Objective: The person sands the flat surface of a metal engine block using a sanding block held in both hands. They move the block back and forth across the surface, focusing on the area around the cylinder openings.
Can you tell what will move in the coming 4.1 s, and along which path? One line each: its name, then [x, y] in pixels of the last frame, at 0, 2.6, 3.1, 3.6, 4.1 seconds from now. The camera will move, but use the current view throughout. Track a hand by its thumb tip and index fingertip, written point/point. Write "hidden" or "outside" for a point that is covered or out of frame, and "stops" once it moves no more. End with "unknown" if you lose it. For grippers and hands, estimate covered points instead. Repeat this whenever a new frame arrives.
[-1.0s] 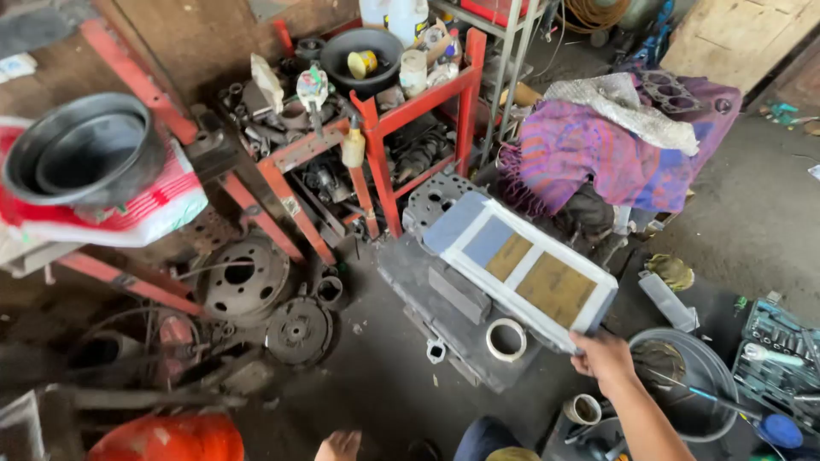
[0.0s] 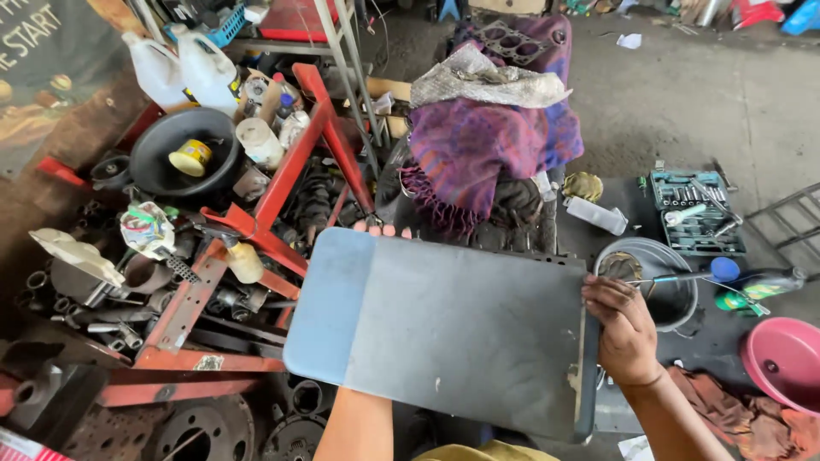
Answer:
blue-grey sanding board with taped sandpaper: [442, 333] hidden hidden [348, 388] [479, 423]
right hand: [592, 306]/[585, 301] [399, 343]/[420, 285] [450, 342]/[449, 299] [496, 452]/[486, 418] [592, 455]/[588, 442]

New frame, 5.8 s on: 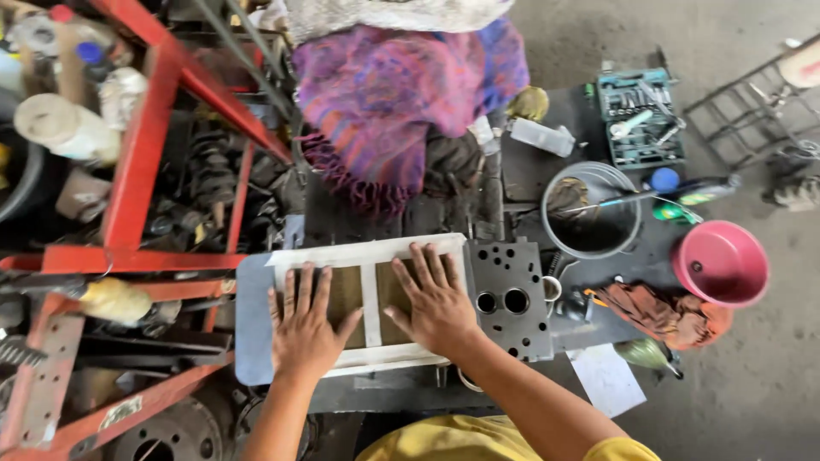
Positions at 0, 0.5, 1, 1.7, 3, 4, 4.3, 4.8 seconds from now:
blue-grey sanding board with taped sandpaper: [356, 309] [482, 308] [440, 301] [381, 311] [291, 340] [371, 303] [282, 304] [444, 300]
left hand: [363, 314]/[330, 269] [487, 315]/[456, 267] [451, 305]/[417, 258] [397, 319]/[372, 264] [287, 364]/[293, 299] [370, 327]/[376, 260] [270, 340]/[281, 269] [445, 330]/[453, 257]
right hand: [387, 311]/[396, 261] [510, 314]/[521, 262] [456, 312]/[464, 259] [402, 325]/[412, 267] [289, 310]/[330, 275] [376, 269]/[417, 236] [276, 277]/[321, 245] [452, 269]/[490, 239]

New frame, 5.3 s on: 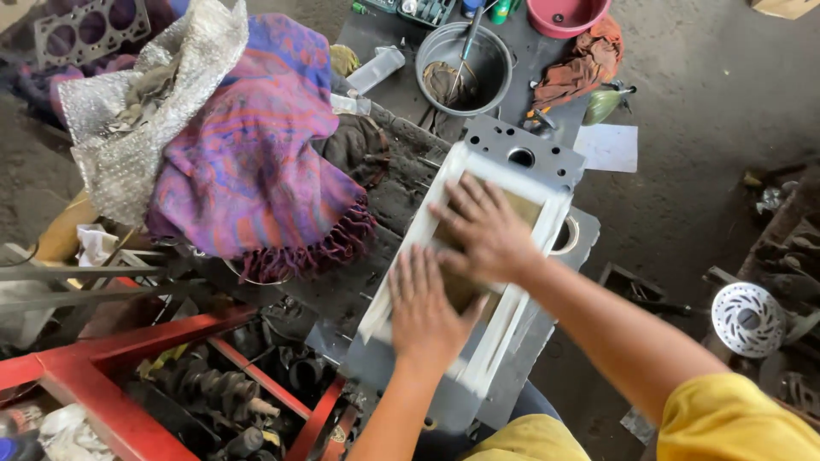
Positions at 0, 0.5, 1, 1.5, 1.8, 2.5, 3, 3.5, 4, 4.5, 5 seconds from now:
blue-grey sanding board with taped sandpaper: [457, 282] [408, 385] [484, 184] [414, 356] [419, 366] [485, 211] [411, 394] [477, 208] [424, 340] [431, 360] [492, 182]
left hand: [484, 302]/[427, 251] [435, 427]/[369, 374] [512, 203]/[454, 154] [436, 395]/[379, 339] [415, 404]/[373, 369] [516, 227]/[458, 180] [427, 439]/[365, 389] [508, 209]/[445, 169] [451, 348]/[392, 300] [466, 387]/[403, 323] [522, 196]/[463, 141]
right hand: [434, 257]/[428, 205] [376, 383]/[371, 325] [463, 163]/[456, 116] [383, 345]/[383, 290] [381, 375]/[375, 319] [465, 190]/[462, 140] [373, 399]/[368, 341] [458, 179]/[449, 134] [398, 306]/[394, 254] [409, 342]/[405, 290] [470, 143]/[473, 100]

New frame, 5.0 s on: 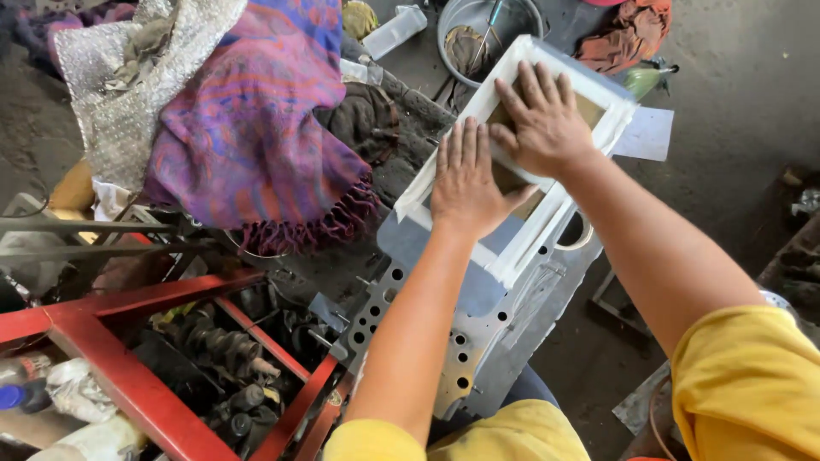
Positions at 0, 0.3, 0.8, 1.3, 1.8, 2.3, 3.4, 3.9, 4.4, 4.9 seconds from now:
blue-grey sanding board with taped sandpaper: [506, 173] [426, 328] [416, 352] [515, 183] [385, 377] [450, 235] [413, 296] [446, 252] [369, 387] [445, 187]
left hand: [536, 191]/[478, 127] [448, 356]/[403, 283] [444, 381]/[397, 311] [548, 199]/[491, 138] [423, 408]/[353, 352] [492, 222]/[432, 156] [453, 299]/[406, 226] [481, 248]/[437, 174] [397, 398]/[362, 347] [499, 196]/[459, 124]
right hand: [486, 130]/[494, 81] [409, 282]/[416, 232] [402, 317]/[402, 267] [497, 144]/[500, 94] [357, 361]/[359, 307] [442, 162]/[442, 119] [414, 235]/[409, 189] [443, 183]/[444, 138] [372, 376]/[377, 321] [466, 150]/[479, 97]

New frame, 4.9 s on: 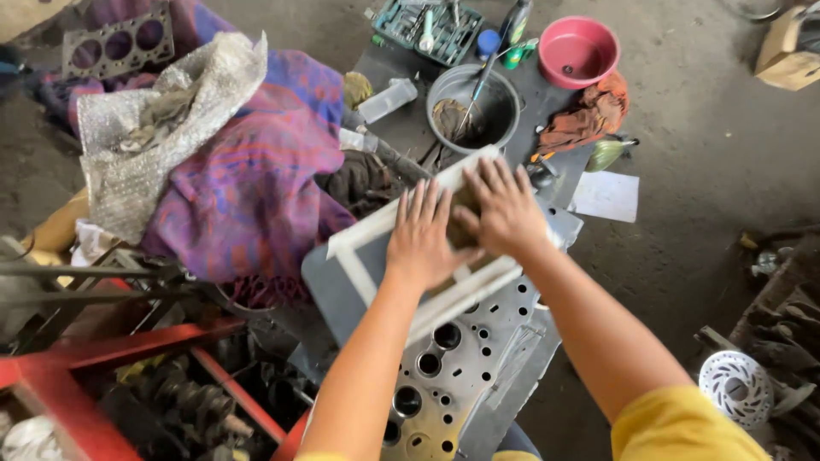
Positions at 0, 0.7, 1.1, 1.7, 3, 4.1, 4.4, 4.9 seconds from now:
blue-grey sanding board with taped sandpaper: [433, 250] outside [401, 340] [416, 290] [454, 296] [475, 230] [424, 352] [384, 402]
left hand: [483, 260]/[447, 194] outside/[373, 385] [452, 351]/[420, 277] [468, 305]/[438, 233] [497, 318]/[473, 240] [522, 251]/[496, 181] [475, 372]/[451, 289] [441, 410]/[409, 332]
right hand: [453, 216]/[465, 171] [375, 411]/[394, 355] [425, 300]/[440, 250] [443, 255]/[459, 207] [476, 264]/[496, 216] [499, 204]/[517, 159] [451, 313]/[472, 262] [414, 356]/[435, 305]

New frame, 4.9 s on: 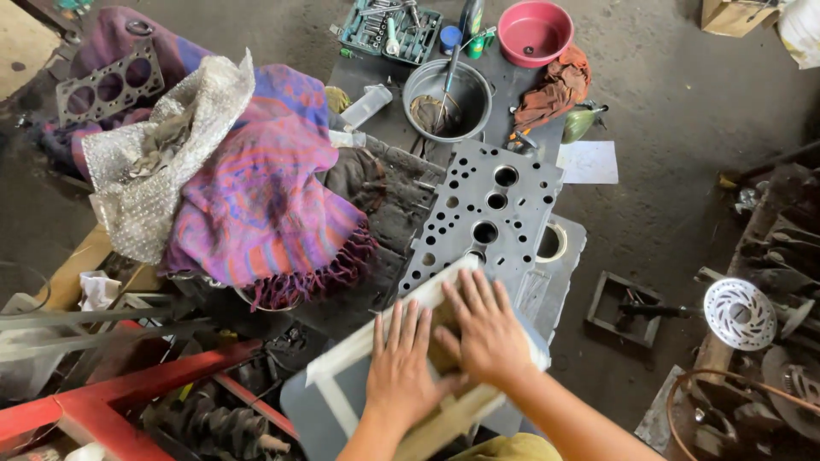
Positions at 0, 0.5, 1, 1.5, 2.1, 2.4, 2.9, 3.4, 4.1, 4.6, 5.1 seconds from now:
blue-grey sanding board with taped sandpaper: [413, 374] [445, 208] [380, 407] [426, 259] [421, 296] [414, 337] [470, 235] [457, 302] [432, 329] [475, 254] [451, 302]
roll of masking tape: [551, 242] [551, 242] [551, 242] [551, 242] [551, 242] [551, 242] [551, 242] [551, 242] [551, 242] [582, 226] [749, 117]
left hand: [467, 373]/[424, 306] [484, 213]/[445, 158] [391, 412]/[375, 368] [475, 247]/[426, 199] [440, 293]/[421, 258] [414, 338]/[412, 324] [516, 229]/[476, 174] [502, 297]/[459, 236] [475, 342]/[438, 278] [517, 241]/[468, 189] [494, 319]/[452, 260]
right hand: [433, 326]/[443, 276] [452, 175]/[457, 134] [383, 393]/[389, 337] [436, 215]/[437, 171] [431, 278]/[433, 231] [416, 349]/[420, 320] [484, 196]/[492, 153] [470, 258]/[477, 210] [529, 266]/[531, 235] [575, 256]/[573, 246] [708, 171]/[723, 153]

